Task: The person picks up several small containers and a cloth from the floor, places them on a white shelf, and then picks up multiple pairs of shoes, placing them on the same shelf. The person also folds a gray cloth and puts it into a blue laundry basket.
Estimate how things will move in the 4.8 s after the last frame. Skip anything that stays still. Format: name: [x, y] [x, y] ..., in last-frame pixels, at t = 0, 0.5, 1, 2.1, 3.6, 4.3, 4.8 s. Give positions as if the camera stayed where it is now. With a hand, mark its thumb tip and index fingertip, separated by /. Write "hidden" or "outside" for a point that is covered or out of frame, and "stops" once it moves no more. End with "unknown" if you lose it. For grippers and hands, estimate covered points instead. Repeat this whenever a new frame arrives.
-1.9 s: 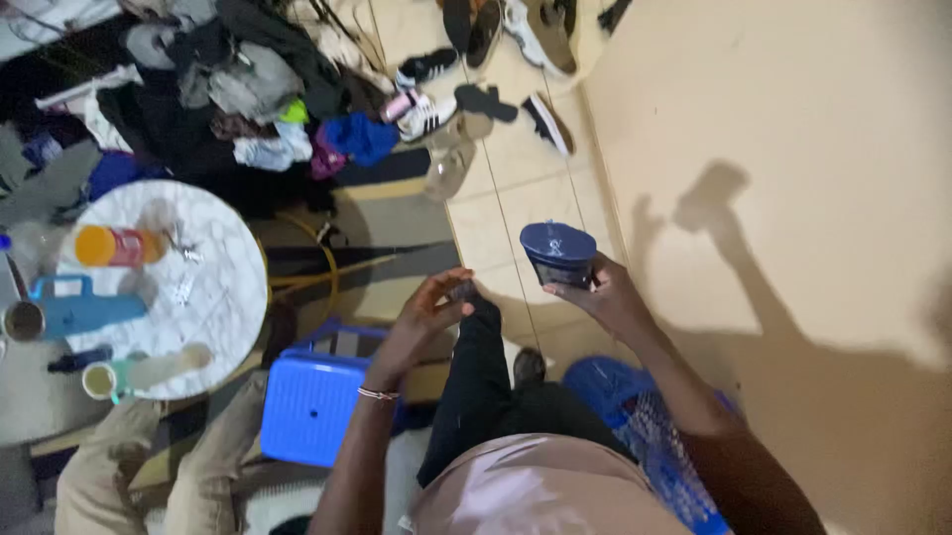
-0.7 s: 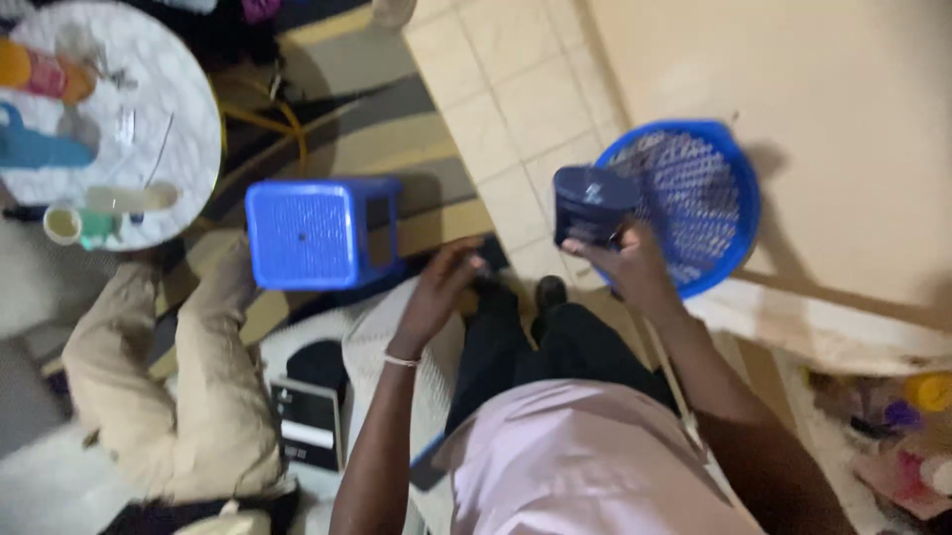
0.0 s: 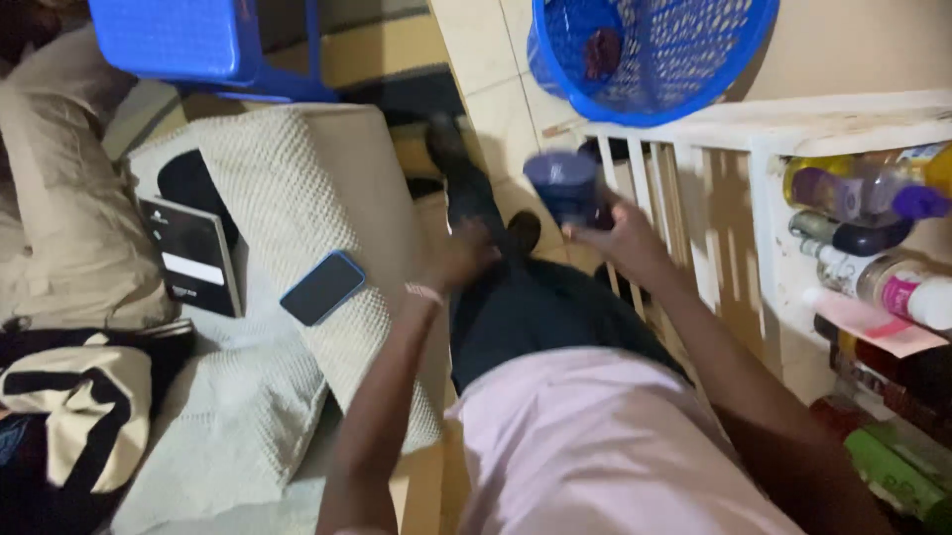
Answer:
dark blue lotion bottle: [568, 189] [565, 232] [555, 279] [637, 442] [859, 402] stops
left hand: [494, 258]/[486, 242] [524, 219]/[540, 203] [563, 323]/[567, 288] outside/[665, 484] [868, 489]/[871, 438] outside/[812, 486] [677, 388]/[700, 351]
right hand: [567, 233]/[576, 194] [563, 281]/[561, 247] [575, 359]/[585, 307] outside outside/[810, 508] outside [686, 467]/[762, 467]

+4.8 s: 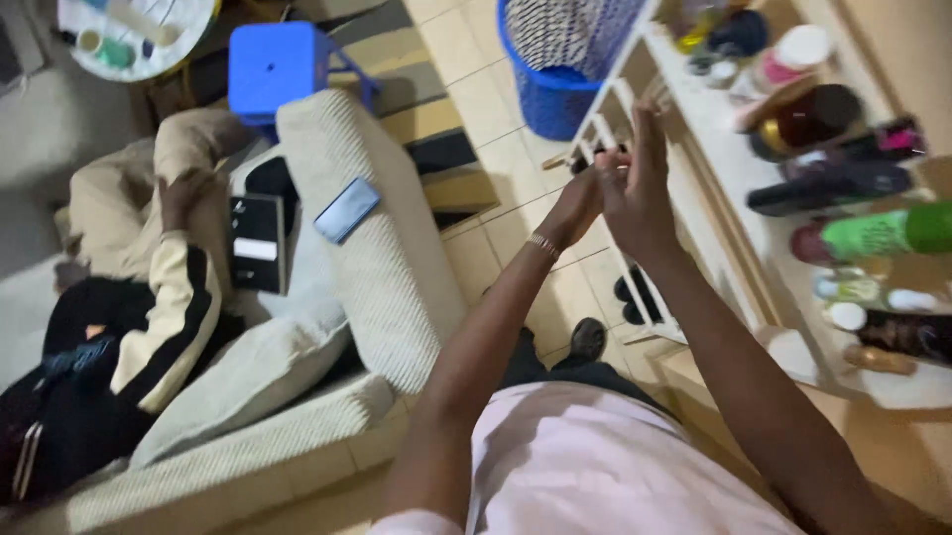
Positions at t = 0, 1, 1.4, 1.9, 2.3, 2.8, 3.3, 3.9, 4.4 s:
left hand: [611, 160]/[635, 150] [505, 107]/[489, 88] outside outside outside outside outside outside outside
right hand: [602, 157]/[642, 105] [433, 155]/[429, 127] [414, 106]/[409, 87] outside outside outside outside outside outside

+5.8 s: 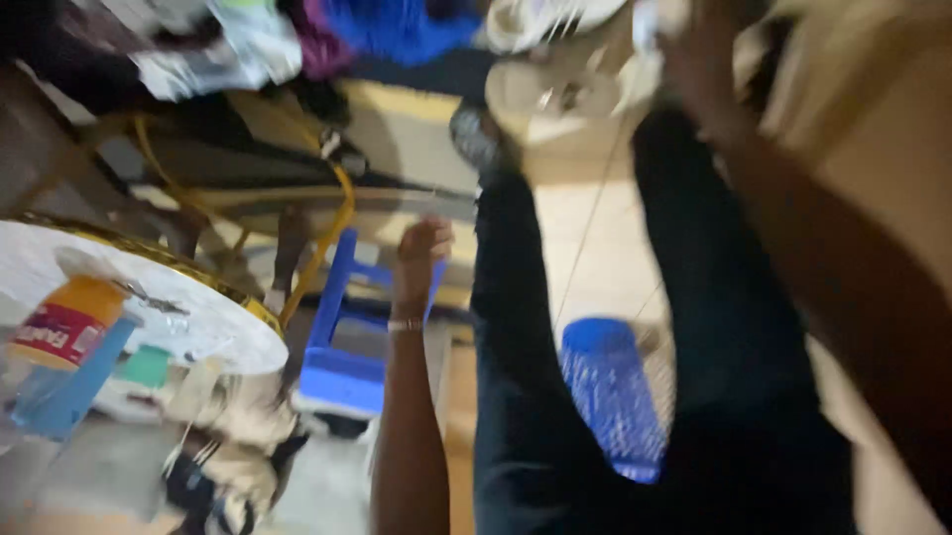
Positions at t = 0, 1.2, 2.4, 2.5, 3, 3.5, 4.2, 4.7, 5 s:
left hand: [418, 232]/[441, 223] outside outside outside outside outside outside outside outside

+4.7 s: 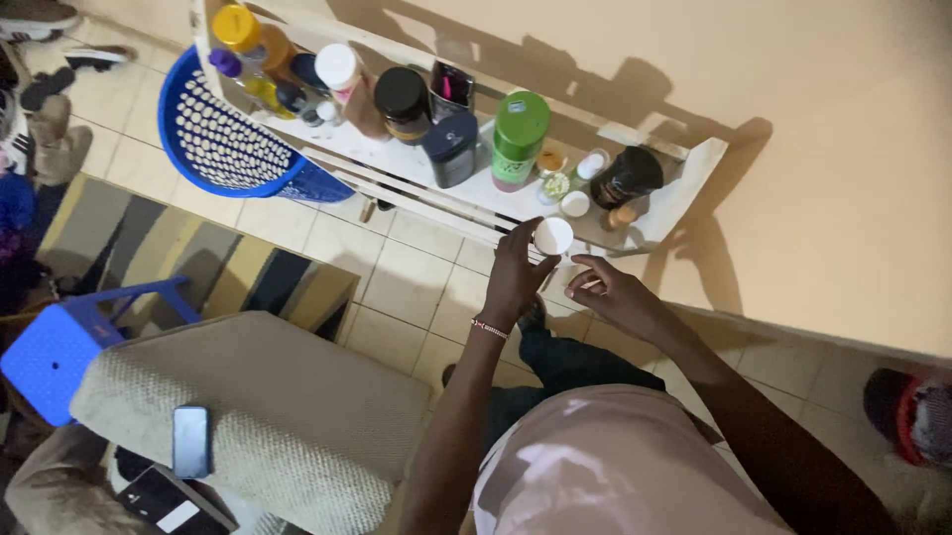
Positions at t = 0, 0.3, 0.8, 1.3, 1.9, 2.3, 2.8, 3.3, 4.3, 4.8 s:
small white-capped container: [552, 239] [575, 215] [583, 207] [590, 203] [593, 200] [591, 198] [580, 201] [581, 204] [581, 204] hidden
left hand: [557, 261]/[538, 219] [579, 242]/[557, 201] [584, 231]/[565, 192] [579, 236]/[561, 204] [578, 235]/[563, 199] [579, 231]/[564, 190] [576, 239]/[552, 198] [550, 233]/[551, 218] [316, 337]/[339, 349] [108, 351]/[111, 337]
right hand: [571, 291]/[572, 261] [584, 282]/[589, 252] [584, 275]/[593, 244] [581, 259]/[583, 224] [582, 254]/[587, 217] [579, 256]/[582, 213] [577, 261]/[578, 223] [556, 303]/[554, 275] [319, 285]/[306, 269] [126, 197]/[143, 200]

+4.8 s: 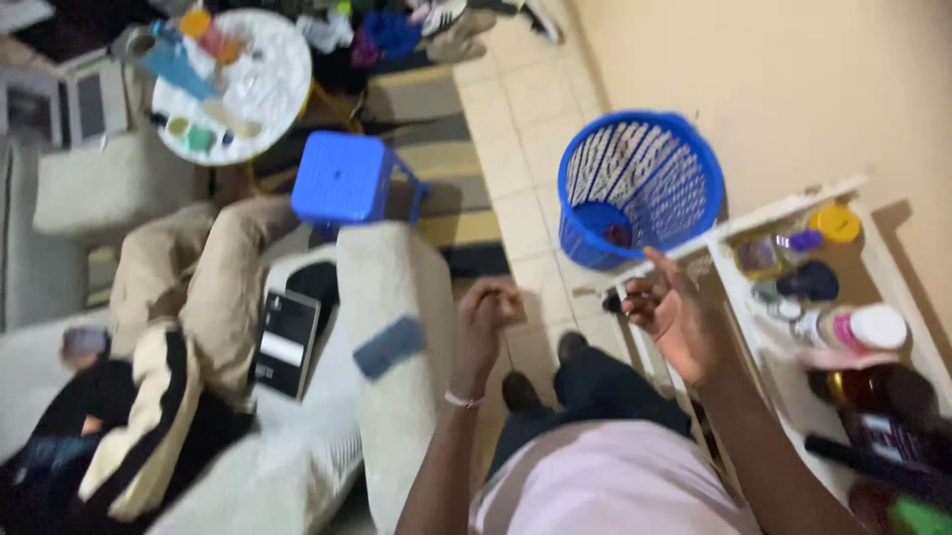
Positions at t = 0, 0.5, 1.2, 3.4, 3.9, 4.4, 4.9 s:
pink bottle with black band: hidden [417, 8] [417, 8] [421, 5] outside outside [478, 2]
left hand: [493, 294]/[511, 293] [463, 135]/[452, 144] outside [390, 12]/[389, 21] outside outside outside
right hand: [674, 264]/[644, 251] [609, 44]/[561, 58] outside [419, 22]/[419, 16] outside outside [500, 55]/[507, 31]

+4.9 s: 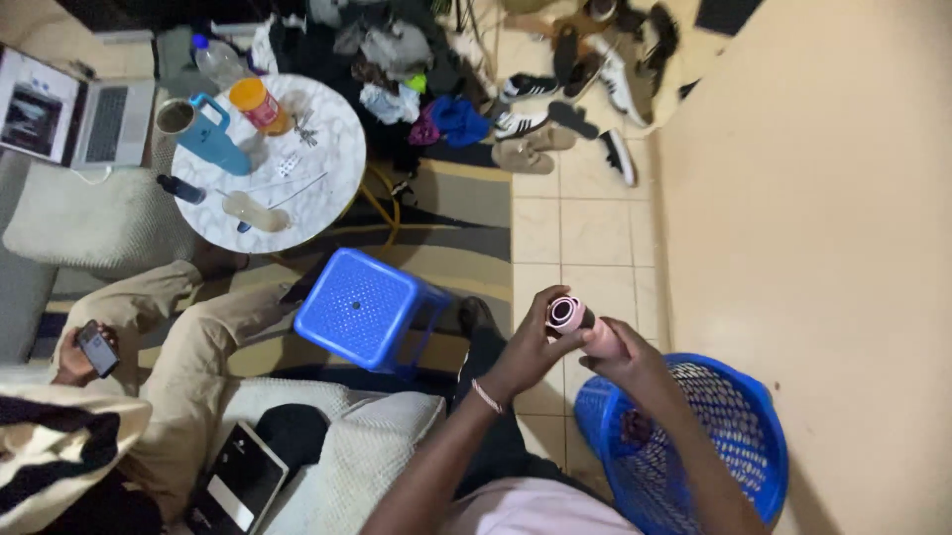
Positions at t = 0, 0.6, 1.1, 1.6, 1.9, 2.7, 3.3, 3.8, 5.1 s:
pink bottle with black band: [583, 327] outside outside outside outside outside stops
left hand: [589, 337]/[567, 292] outside outside outside outside outside outside outside outside
right hand: [587, 364]/[602, 324] outside outside outside outside outside outside outside outside

